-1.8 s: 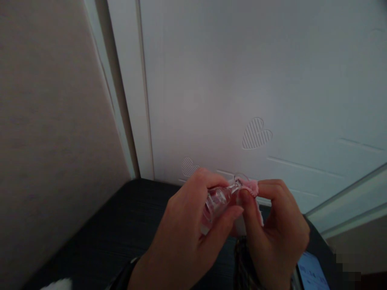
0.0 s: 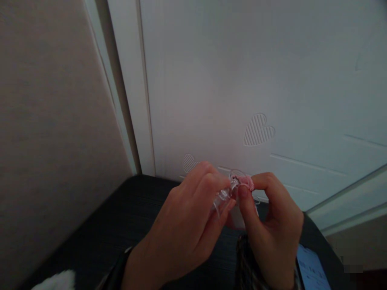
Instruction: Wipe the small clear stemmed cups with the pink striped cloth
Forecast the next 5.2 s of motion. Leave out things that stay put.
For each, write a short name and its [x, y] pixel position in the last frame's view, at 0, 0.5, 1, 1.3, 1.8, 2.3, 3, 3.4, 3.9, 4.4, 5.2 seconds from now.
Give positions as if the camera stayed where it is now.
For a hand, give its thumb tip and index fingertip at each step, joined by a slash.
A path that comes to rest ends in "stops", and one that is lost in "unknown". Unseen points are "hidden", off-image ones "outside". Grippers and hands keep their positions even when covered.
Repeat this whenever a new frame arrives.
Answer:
small clear stemmed cup: [224, 197] [225, 192] [226, 181] [219, 182] [217, 188] [220, 201] [224, 191] [221, 190] [228, 181] [217, 183] [215, 184]
pink and white striped cloth: [238, 208] [231, 212] [234, 210] [232, 210] [235, 209] [236, 209] [235, 210] [238, 207] [233, 208] [231, 204] [227, 208]
left hand: [225, 199]/[236, 194] [216, 194]/[234, 189] [222, 194]/[230, 193] [217, 193]/[235, 197] [225, 195]/[232, 185] [218, 208]/[233, 206] [219, 200]/[228, 205] [222, 196]/[229, 187] [217, 194]/[235, 193] [221, 184]/[223, 179] [218, 189]/[223, 185]
right hand: [242, 185]/[240, 196] [240, 186]/[241, 198] [241, 185]/[239, 192] [242, 186]/[240, 195] [237, 186]/[236, 194] [239, 190]/[236, 201] [236, 190]/[235, 200] [242, 187]/[241, 198] [242, 186]/[241, 191] [241, 190]/[240, 194] [252, 192]/[244, 193]

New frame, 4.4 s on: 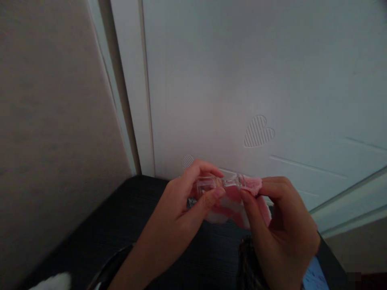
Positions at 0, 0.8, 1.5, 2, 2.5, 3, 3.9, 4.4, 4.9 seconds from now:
small clear stemmed cup: [220, 185] [219, 186] [219, 189] [215, 183] [216, 187] [213, 188] [223, 194] [228, 191] [223, 193]
pink and white striped cloth: [235, 206] [231, 211] [238, 206] [231, 210] [241, 199] [233, 203] [244, 190] [237, 200] [246, 194]
left hand: [224, 186]/[227, 181] [222, 191]/[227, 187] [224, 192]/[223, 183] [230, 186]/[230, 174] [228, 188]/[225, 183] [225, 183]/[221, 179] [232, 196]/[234, 189] [224, 193]/[235, 191] [234, 197]/[235, 191]
right hand: [245, 193]/[244, 196] [256, 194]/[249, 195] [262, 186]/[254, 187] [253, 190]/[245, 188] [257, 185]/[249, 180] [237, 196]/[235, 185] [246, 198]/[244, 207] [242, 198]/[245, 211] [248, 199]/[243, 209]

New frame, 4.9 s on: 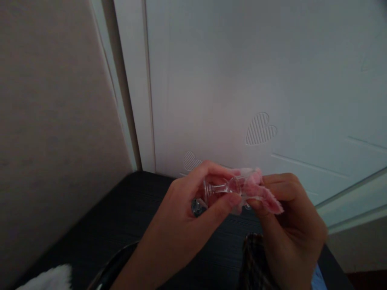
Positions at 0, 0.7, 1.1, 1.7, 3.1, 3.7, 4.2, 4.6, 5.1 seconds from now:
small clear stemmed cup: [229, 188] [228, 186] [224, 186] [227, 187] [232, 185] [205, 175] [213, 171] [211, 189] [211, 190]
pink and white striped cloth: [252, 190] [249, 194] [244, 193] [251, 186] [231, 208] [224, 233] [241, 225] [243, 237] [239, 238]
left hand: [239, 193]/[240, 187] [238, 196]/[242, 182] [224, 188]/[237, 185] [232, 193]/[238, 184] [229, 189]/[235, 180] [216, 169]/[209, 159] [216, 173]/[224, 152] [230, 188]/[233, 181] [233, 190]/[245, 183]
right hand: [252, 196]/[249, 205] [248, 196]/[247, 207] [245, 196]/[246, 208] [250, 196]/[247, 206] [249, 196]/[252, 207] [241, 195]/[242, 207] [256, 187]/[247, 183] [252, 190]/[245, 189] [249, 189]/[248, 187]

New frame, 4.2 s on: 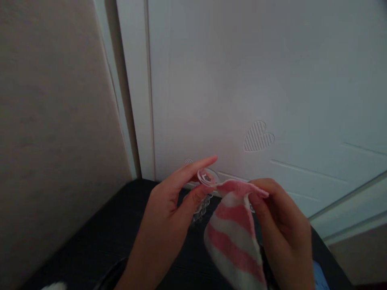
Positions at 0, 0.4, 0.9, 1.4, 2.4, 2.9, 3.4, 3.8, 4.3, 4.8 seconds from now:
small clear stemmed cup: [207, 179] [206, 197] [205, 198] [202, 197] [204, 201] [203, 201] [205, 203] [206, 202] [205, 204] [204, 200]
pink and white striped cloth: [235, 234] [236, 245] [232, 247] [219, 248] [228, 249] [228, 251] stops
left hand: [210, 181]/[217, 160] [224, 196]/[226, 188] [226, 198]/[237, 190] [222, 195]/[231, 186] [229, 204]/[228, 207] [226, 202]/[227, 208] [230, 205]/[231, 201] [229, 203]/[231, 204] [231, 206]/[224, 213] [227, 201]/[227, 184]
right hand: [250, 195]/[241, 190] [246, 197]/[238, 197] [243, 196]/[241, 194] [238, 207]/[231, 208] [242, 208]/[233, 208] [243, 206]/[233, 206] [245, 207]/[238, 203] [244, 208]/[236, 206] [245, 207]/[238, 208] [245, 207]/[236, 209]

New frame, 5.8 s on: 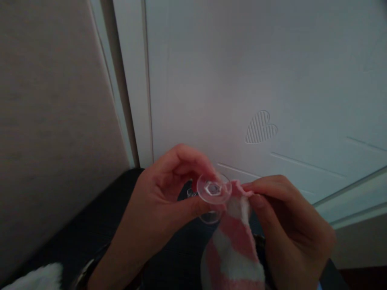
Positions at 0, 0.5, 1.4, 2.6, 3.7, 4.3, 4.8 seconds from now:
small clear stemmed cup: [212, 197] [214, 191] [222, 199] [241, 205] [247, 205] [249, 211] [239, 202]
pink and white striped cloth: [232, 243] [235, 239] [225, 248] outside outside outside outside
left hand: [232, 200]/[219, 186] [231, 195]/[229, 185] [235, 199]/[219, 186] [237, 203]/[239, 204] [242, 217]/[247, 216] [253, 217]/[261, 226] [245, 211]/[240, 210]
right hand: [249, 195]/[242, 194] [259, 194]/[252, 193] [222, 215]/[222, 191] [286, 217]/[282, 203] [293, 220]/[293, 221] [278, 217]/[285, 228] [272, 209]/[284, 202]

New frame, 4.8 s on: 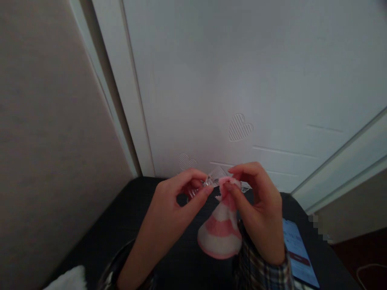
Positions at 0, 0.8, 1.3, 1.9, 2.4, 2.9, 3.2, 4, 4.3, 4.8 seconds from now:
small clear stemmed cup: [209, 182] [207, 184] [208, 183] [209, 185] [210, 190] [205, 187] [204, 185] [210, 192] stops
pink and white striped cloth: [221, 226] [217, 231] [218, 237] [220, 238] [225, 230] [223, 245] [202, 243] [211, 236] [203, 239] [198, 241]
left hand: [211, 187]/[211, 187] [214, 189]/[209, 190] [213, 189]/[209, 190] [208, 189]/[210, 188] [211, 193]/[212, 193] [204, 191]/[207, 193] [204, 191]/[208, 194] [216, 203]/[212, 195] [209, 195]/[209, 190] [205, 193]/[206, 204]
right hand: [227, 182]/[229, 176] [221, 189]/[221, 184] [221, 187]/[221, 190] [225, 188]/[229, 184] [243, 182]/[244, 187] [232, 195]/[220, 190] [232, 195]/[218, 188] [233, 201]/[223, 194] [231, 202]/[220, 196] [226, 204]/[215, 196]

